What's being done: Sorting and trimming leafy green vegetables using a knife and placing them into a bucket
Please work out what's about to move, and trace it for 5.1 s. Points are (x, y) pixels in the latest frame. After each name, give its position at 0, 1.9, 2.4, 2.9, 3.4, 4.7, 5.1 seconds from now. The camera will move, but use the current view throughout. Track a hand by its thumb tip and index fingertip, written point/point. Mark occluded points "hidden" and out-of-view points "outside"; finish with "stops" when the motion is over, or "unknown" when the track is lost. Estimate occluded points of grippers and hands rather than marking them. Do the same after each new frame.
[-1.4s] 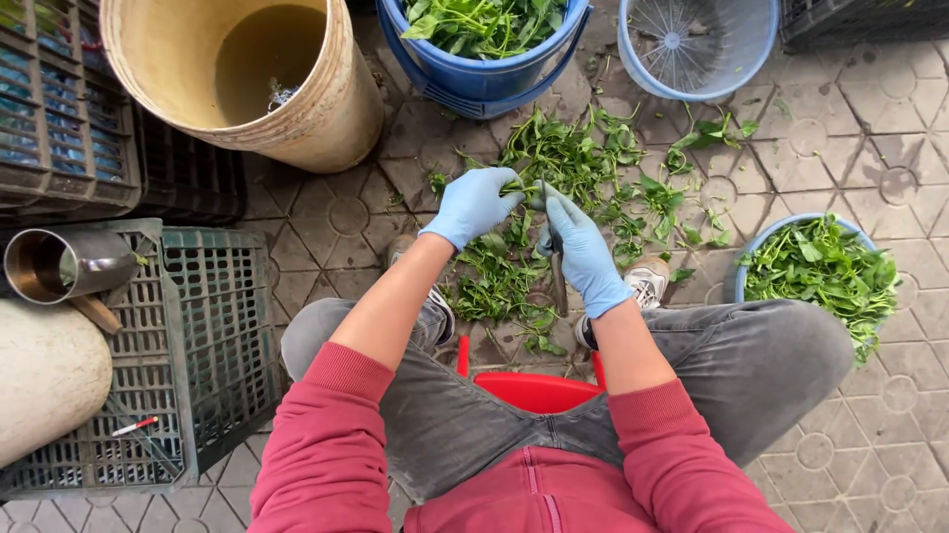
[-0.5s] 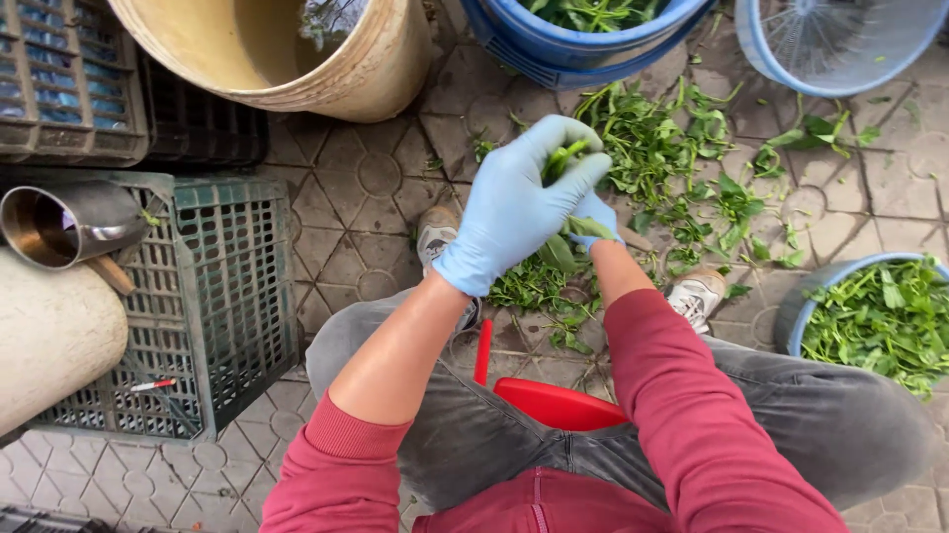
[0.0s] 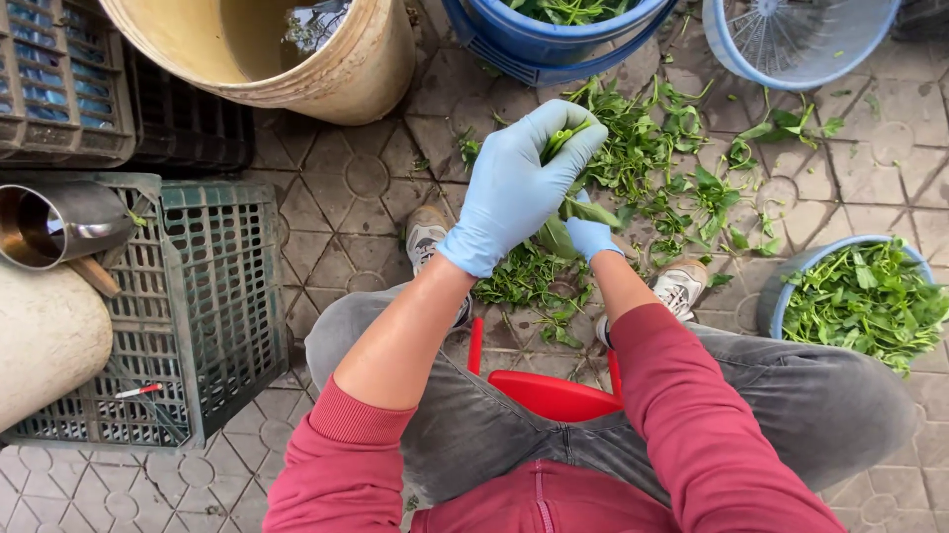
knife with dark handle: (620, 244) (626, 302) (629, 270) (626, 265) (602, 240) (640, 266) (604, 260)
bunch of leafy green stems: (560, 163) (591, 202) (597, 178) outside hidden hidden hidden
left hand: (593, 128)/(593, 126) (576, 207)/(579, 201) (598, 183)/(603, 167) outside (581, 175)/(576, 161) (565, 184)/(571, 184) (571, 223)/(572, 232)
right hand: (560, 225)/(567, 216) (610, 226)/(611, 194) (674, 199)/(658, 196) (668, 206)/(644, 200) (585, 209)/(586, 208) (676, 198)/(628, 191) (631, 198)/(615, 194)

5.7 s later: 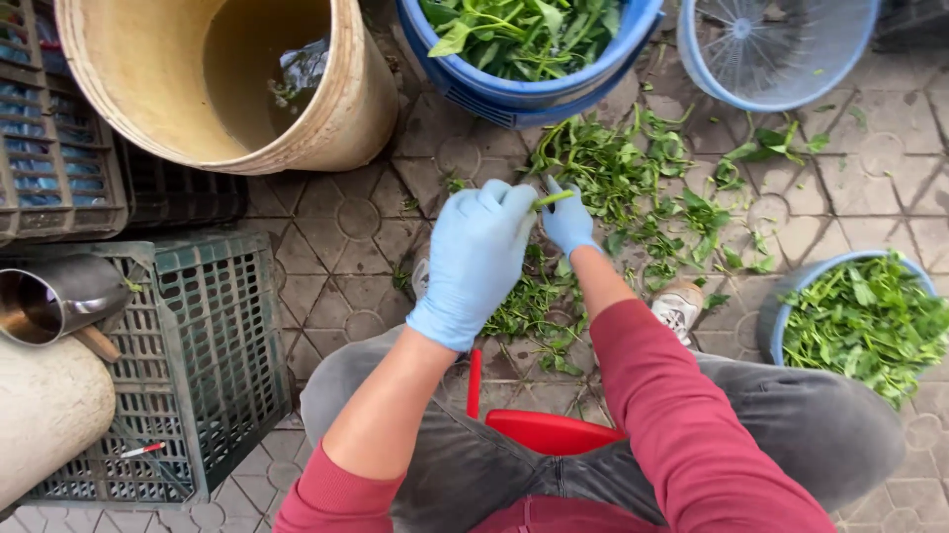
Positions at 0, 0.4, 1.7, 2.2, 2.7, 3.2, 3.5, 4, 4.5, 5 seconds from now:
knife with dark handle: (575, 233) (571, 203) (588, 295) (589, 305) (590, 318) (592, 335) (588, 310) (583, 306) (605, 212) (585, 263)
bunch of green stems: (546, 201) (536, 186) (546, 220) (506, 204) (516, 170) (527, 184) (546, 229) (533, 222) (518, 210) (525, 192)
left hand: (527, 212)/(526, 207) (519, 198)/(523, 190) (521, 228)/(526, 221) (522, 207)/(502, 160) (523, 173)/(517, 169) (543, 203)/(542, 204) (551, 242)/(551, 236) (549, 235)/(551, 223) (532, 204)/(534, 201) (550, 213)/(533, 194)
right hand: (537, 203)/(547, 182) (566, 207)/(573, 205) (637, 224)/(619, 232) (529, 179)/(529, 163) (562, 240)/(556, 218) (620, 265)/(580, 243) (593, 252)/(581, 232) (624, 239)/(611, 242) (548, 196)/(542, 173) (590, 205)/(579, 198)

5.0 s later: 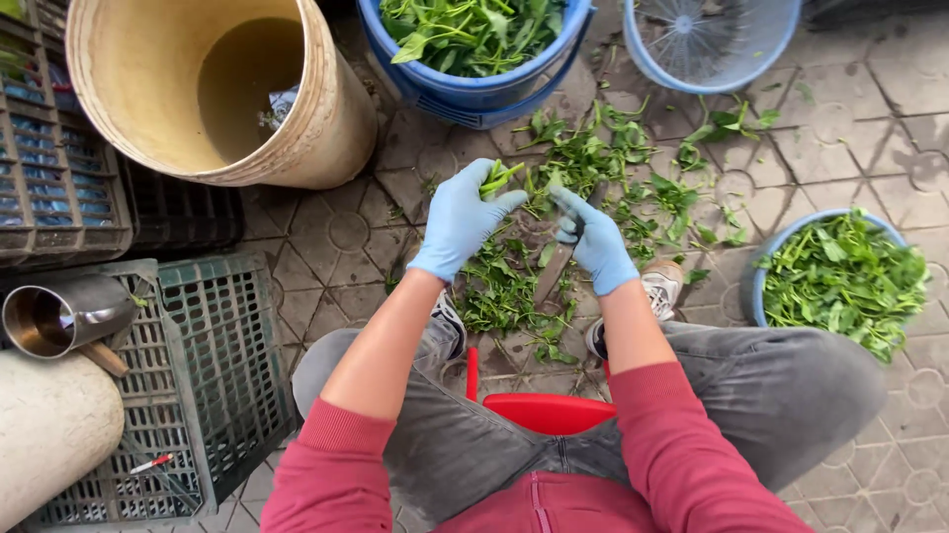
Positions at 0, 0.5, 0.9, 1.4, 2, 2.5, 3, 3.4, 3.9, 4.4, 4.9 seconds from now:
knife with dark handle: (566, 249) (575, 292) (635, 237) (574, 290) (541, 308) (624, 225) (705, 145) (618, 184) (585, 198) (554, 212) (590, 271)
bunch of green stems: (498, 179) (524, 199) (546, 238) (518, 221) (491, 86) hidden hidden hidden hidden hidden hidden
left hand: (523, 195)/(506, 181) (540, 212)/(533, 198) (556, 254)/(555, 242) (525, 238)/(517, 239) (501, 94)/(492, 92) (537, 238)/(533, 194) (512, 313)/(510, 265) (525, 317)/(520, 272) (507, 298)/(500, 260) (506, 282)/(498, 245) (516, 230)/(511, 215)
right hand: (564, 194)/(554, 189) (581, 224)/(566, 217) (592, 214)/(609, 213) (577, 219)/(554, 218) (549, 262)/(543, 261) (631, 209)/(625, 213) (700, 139)/(700, 145) (563, 148)/(591, 134) (567, 227)/(575, 215) (551, 216)/(553, 213) (560, 238)/(566, 233)

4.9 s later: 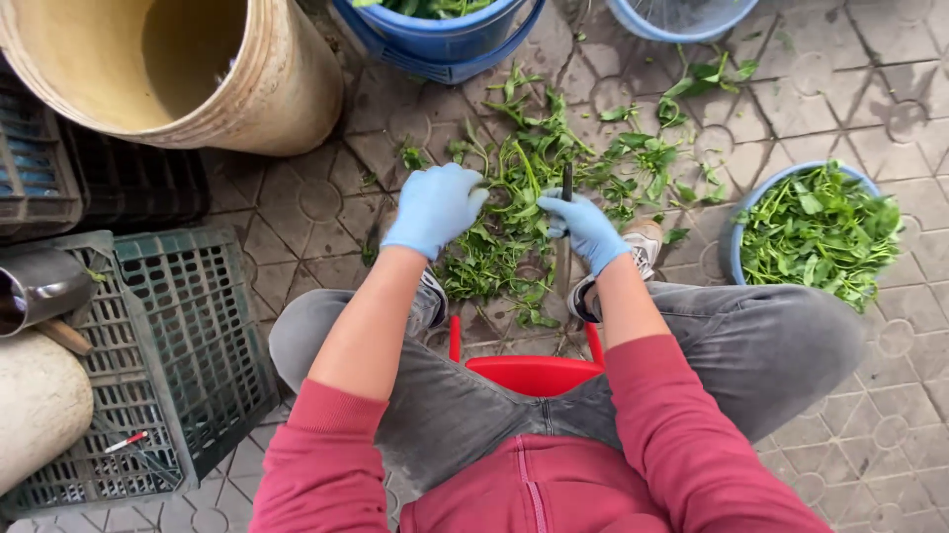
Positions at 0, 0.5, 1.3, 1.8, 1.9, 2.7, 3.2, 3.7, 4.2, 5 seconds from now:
knife with dark handle: (565, 234) (556, 250) (562, 204) (564, 236) (563, 231) (548, 235) (550, 250) (541, 198) (545, 213) (555, 248)
bunch of leafy green stems: (526, 175) (506, 171) (510, 149) (453, 149) (457, 155) (499, 179) (511, 196) (485, 144) (469, 141) (502, 188)
left hand: (486, 193)/(481, 178) (502, 177)/(498, 176) (506, 157)/(505, 154) (461, 151)/(456, 145) (463, 154)/(458, 148) (514, 191)/(511, 181) (517, 201)/(519, 197) (494, 142)/(500, 137) (480, 132)/(488, 129) (506, 205)/(494, 210)
right hand: (534, 201)/(540, 197) (550, 175)/(524, 186) (546, 199)/(552, 200) (495, 212)/(506, 202) (498, 217)/(505, 210) (562, 169)/(527, 177) (546, 162)/(545, 162) (530, 200)/(538, 188) (519, 203)/(526, 201) (571, 178)/(531, 185)

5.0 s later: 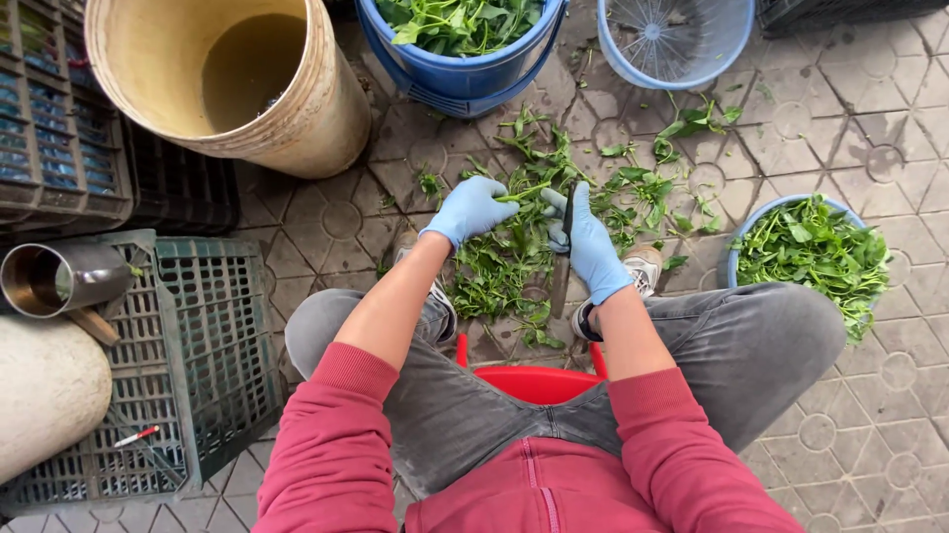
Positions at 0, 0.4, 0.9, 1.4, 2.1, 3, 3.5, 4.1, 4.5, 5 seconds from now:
knife with dark handle: (564, 252) (571, 272) hidden hidden (554, 192) (580, 254) (563, 250) (561, 266) (568, 274) (566, 242)
bunch of leafy green stems: (515, 195) (521, 204) (521, 171) (497, 157) (466, 130) (502, 178) (518, 188) (500, 177) (511, 209) (516, 211)
left hand: (518, 211)/(507, 217) (522, 216)/(513, 221) (527, 184)/(523, 183) (498, 163)/(510, 161) (480, 121)/(486, 126) (517, 186)/(508, 182) (533, 197)/(527, 203) (507, 190)/(498, 181) (499, 209)/(501, 220) (524, 224)/(520, 223)
right hand: (579, 184)/(541, 194) (542, 199)/(538, 188) (559, 224)/(565, 216) (537, 241)/(539, 253) (537, 202)/(548, 198) (572, 198)/(581, 204) (553, 210)/(562, 198) (563, 205)/(544, 230) (532, 217)/(530, 202) (542, 206)/(546, 198)

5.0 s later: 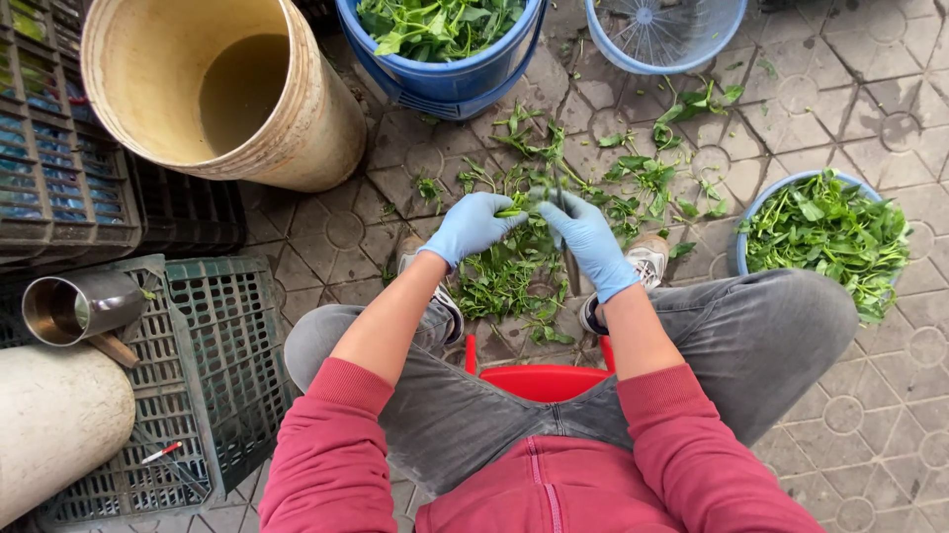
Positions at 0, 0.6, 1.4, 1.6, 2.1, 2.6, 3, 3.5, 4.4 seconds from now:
knife with dark handle: (565, 237) (597, 257) (567, 230) (565, 228) (560, 236) (581, 234) (555, 206) (555, 224) (569, 210)
bunch of leafy green stems: (513, 209) (469, 161) (437, 131) (496, 163) (506, 189) (504, 182) (447, 139) (461, 136) (395, 107)
left hand: (521, 221)/(518, 221) (492, 160)/(491, 164) (460, 112)/(476, 112) (519, 168)/(518, 158) (500, 198)/(503, 188) (512, 184)/(515, 180) (461, 125)/(468, 118) (483, 128)/(484, 124) (411, 85)/(414, 75)
right hand: (538, 203)/(542, 194) (609, 204)/(617, 209) (545, 209)/(548, 208) (551, 205)/(550, 209) (557, 182)/(535, 185) (596, 166)/(588, 176) (543, 204)/(549, 206) (532, 199)/(539, 199) (553, 208)/(554, 202)

